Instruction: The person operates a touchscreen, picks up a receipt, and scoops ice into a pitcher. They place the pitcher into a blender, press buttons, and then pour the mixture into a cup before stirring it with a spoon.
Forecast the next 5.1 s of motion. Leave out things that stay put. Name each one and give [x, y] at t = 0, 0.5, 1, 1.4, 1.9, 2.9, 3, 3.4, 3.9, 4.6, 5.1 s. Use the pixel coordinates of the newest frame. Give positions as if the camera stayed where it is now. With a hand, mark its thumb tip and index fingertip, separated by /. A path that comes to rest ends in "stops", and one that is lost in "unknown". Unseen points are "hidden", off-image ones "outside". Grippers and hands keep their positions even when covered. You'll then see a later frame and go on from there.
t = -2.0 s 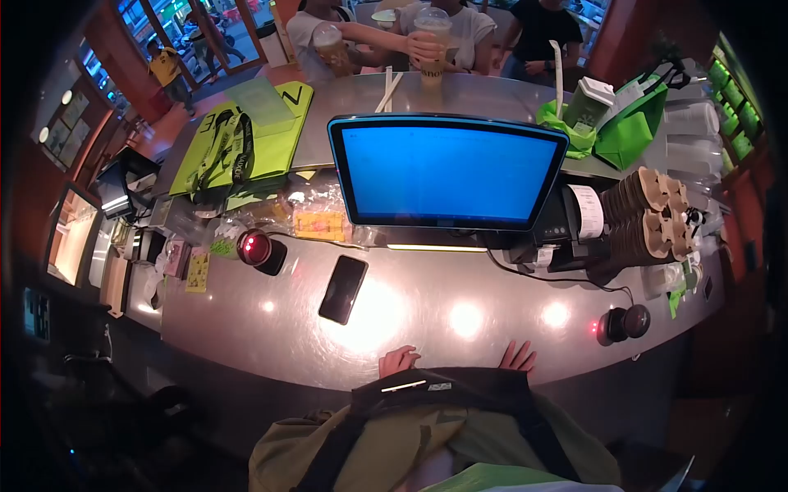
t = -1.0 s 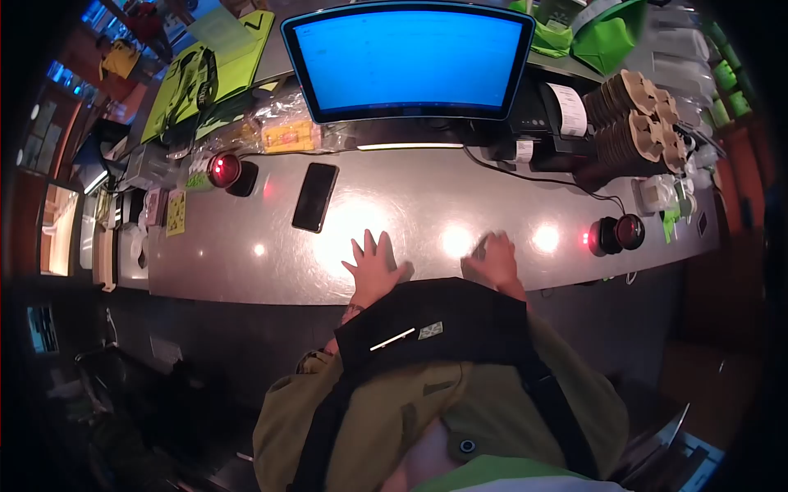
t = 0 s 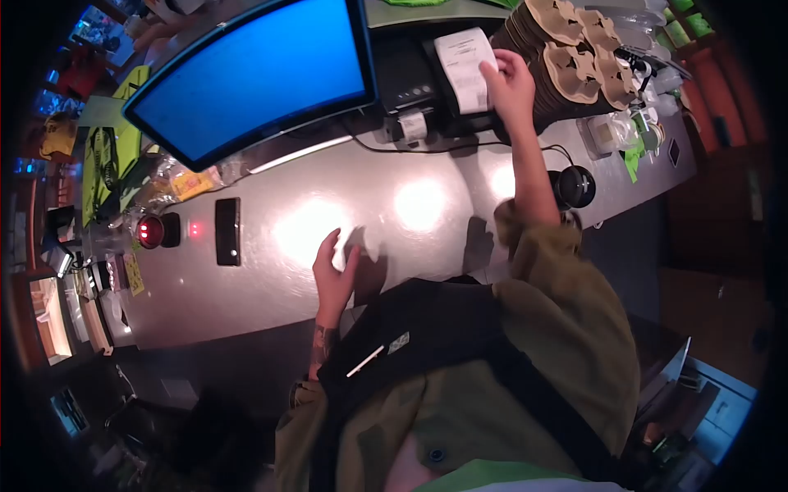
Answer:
white paper receipt: [467, 69] [425, 213] [424, 210] [398, 207] [398, 211] [403, 209] [402, 209] [398, 208] [398, 207] [401, 196] [401, 199]
left hand: [358, 249]/[339, 229] [414, 229]/[395, 215] [427, 253]/[408, 233] [411, 245]/[393, 232] [412, 243]/[395, 231] [417, 247]/[397, 232] [416, 246]/[398, 232] [414, 246]/[397, 233] [411, 247]/[394, 232] stops
right hand: [478, 67]/[496, 52] [448, 245]/[444, 234] [408, 115]/[404, 105] [205, 145]/[205, 119] [222, 156]/[228, 133] [337, 160]/[352, 148] [342, 149]/[358, 135] [334, 124]/[346, 110] [337, 127]/[349, 111] [360, 139]/[362, 135] [293, 138]/[302, 125]

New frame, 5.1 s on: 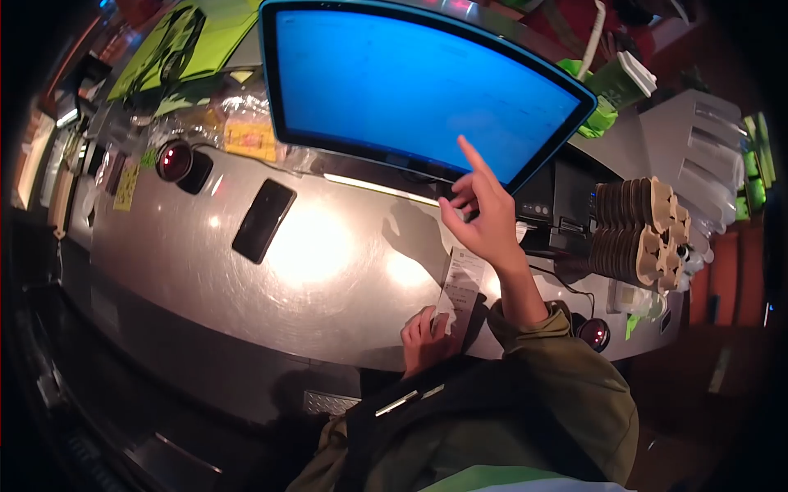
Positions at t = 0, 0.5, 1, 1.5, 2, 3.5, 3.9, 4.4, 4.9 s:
right hand: [446, 201]/[464, 195] [463, 232]/[477, 228] [455, 307]/[468, 265] [461, 281]/[462, 243] [456, 285]/[465, 246] [481, 211]/[507, 213] [442, 201]/[469, 199] [432, 164]/[461, 162] [444, 199]/[473, 202]

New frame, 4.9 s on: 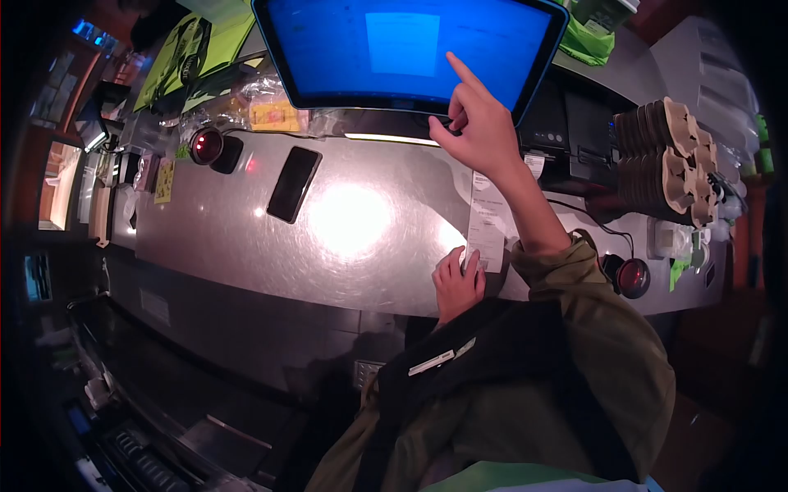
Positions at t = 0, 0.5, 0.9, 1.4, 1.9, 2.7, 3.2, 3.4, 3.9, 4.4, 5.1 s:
white paper receipt: [488, 221] [490, 223] [491, 243] [494, 234] [490, 231] [472, 235] hidden hidden hidden hidden hidden
clear plastic shaker cup: hidden hidden hidden hidden hidden hidden hidden hidden outside [140, 441] [107, 396]
left hand: [479, 271]/[475, 253] [481, 273]/[477, 256] [485, 278]/[478, 258] [483, 279]/[479, 259] [478, 273]/[475, 260] [395, 319]/[387, 306] [289, 403]/[294, 402] [274, 422]/[278, 419] outside [146, 459]/[149, 459] [103, 391]/[107, 402]
right hand: [438, 121]/[465, 119] [421, 109]/[449, 102] [459, 191]/[473, 178] [491, 242]/[494, 213] [480, 152]/[492, 116] [410, 90]/[427, 45] [224, 288]/[230, 287] [181, 311]/[185, 308] [171, 412]/[171, 411] [148, 426]/[147, 416] [109, 393]/[108, 390]

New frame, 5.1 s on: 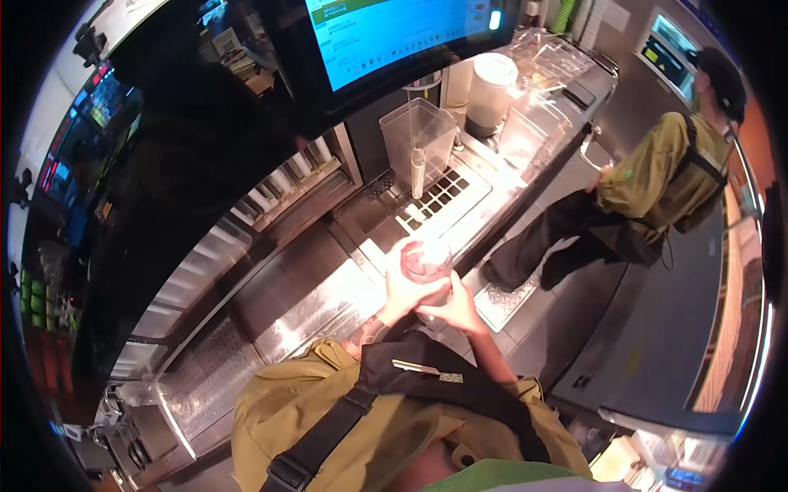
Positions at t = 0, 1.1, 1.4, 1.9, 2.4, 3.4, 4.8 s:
clear plastic shaker cup: [426, 264] [417, 218] stops
left hand: [444, 283]/[412, 242] [447, 216]/[402, 195] stops
right hand: [421, 310]/[440, 268] [409, 167]/[408, 181] [409, 169]/[411, 183] [409, 169]/[407, 181] [412, 165]/[413, 183] [411, 167]/[408, 179] [410, 168]/[407, 180]

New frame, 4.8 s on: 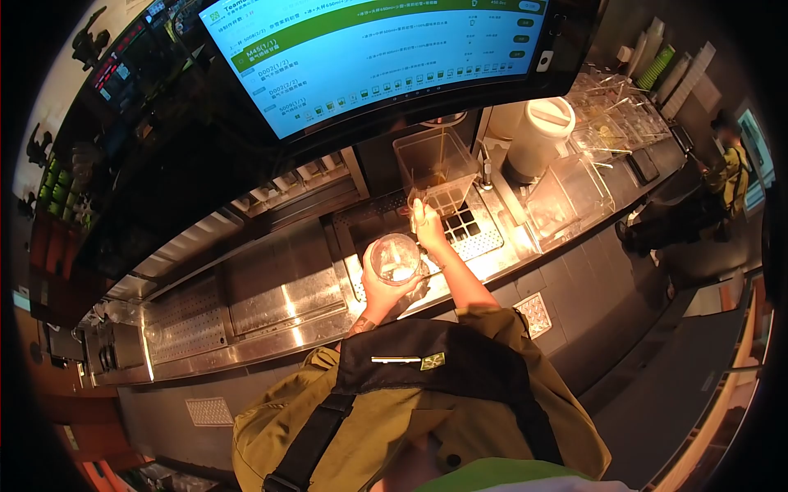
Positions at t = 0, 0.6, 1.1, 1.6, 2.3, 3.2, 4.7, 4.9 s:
clear plastic shaker cup: [394, 260] [394, 260] [396, 258] [412, 252] [428, 213] [452, 212] stops
clear blender pitcher: [435, 167] [436, 170] [460, 167] [481, 185] [515, 263] [485, 308] [161, 340] [160, 335]
steel sliding ice bin lid: [281, 289] [281, 289] [281, 289] [281, 289] [281, 289] [281, 289] [258, 288] [266, 292]
left hand: [418, 277]/[379, 241] [418, 277]/[378, 241] [418, 277]/[379, 241] [435, 271]/[394, 238] [452, 231]/[407, 204] [386, 257]/[366, 248] [166, 363]/[171, 355] [161, 350]/[167, 346]
right hand: [413, 202]/[411, 210] [415, 200]/[413, 211] [461, 196]/[447, 207] [500, 212]/[482, 221] [552, 297]/[541, 304] [528, 347]/[517, 348] [294, 314]/[285, 292] [315, 309]/[303, 290]

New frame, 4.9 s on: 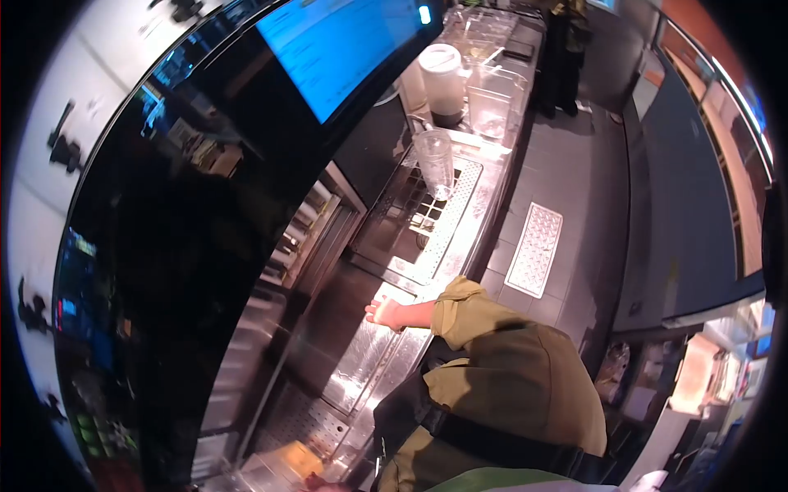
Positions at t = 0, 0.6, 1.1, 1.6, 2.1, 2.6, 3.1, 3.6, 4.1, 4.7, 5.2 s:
clear blender pitcher: [277, 470] [280, 476] [285, 474] [292, 474] [297, 459] [279, 455] [278, 465] [303, 449] stops
steel sliding ice bin lid: [348, 338] [360, 315] [355, 341] stops
metal ice scoop: hidden hidden hidden [346, 346] [337, 351] [255, 385] [283, 367] [342, 353] [274, 348] [239, 401] [245, 411]
left hand: [290, 481]/[292, 475] [290, 485]/[296, 480] [317, 491]/[319, 476] outside/[321, 476] [300, 485]/[299, 470] [299, 481]/[302, 465] [302, 477]/[300, 462] outside/[299, 476] outside/[293, 475] [292, 490]/[297, 472] [297, 481]/[303, 470]
right hand: [396, 328]/[373, 322] [343, 341]/[345, 338] [339, 374]/[334, 367] [347, 330]/[349, 327] [345, 342]/[342, 341] [268, 372]/[265, 365] [292, 353]/[294, 345] [349, 341]/[345, 339] [289, 332]/[284, 332] [245, 394]/[243, 389] [249, 405]/[248, 400]

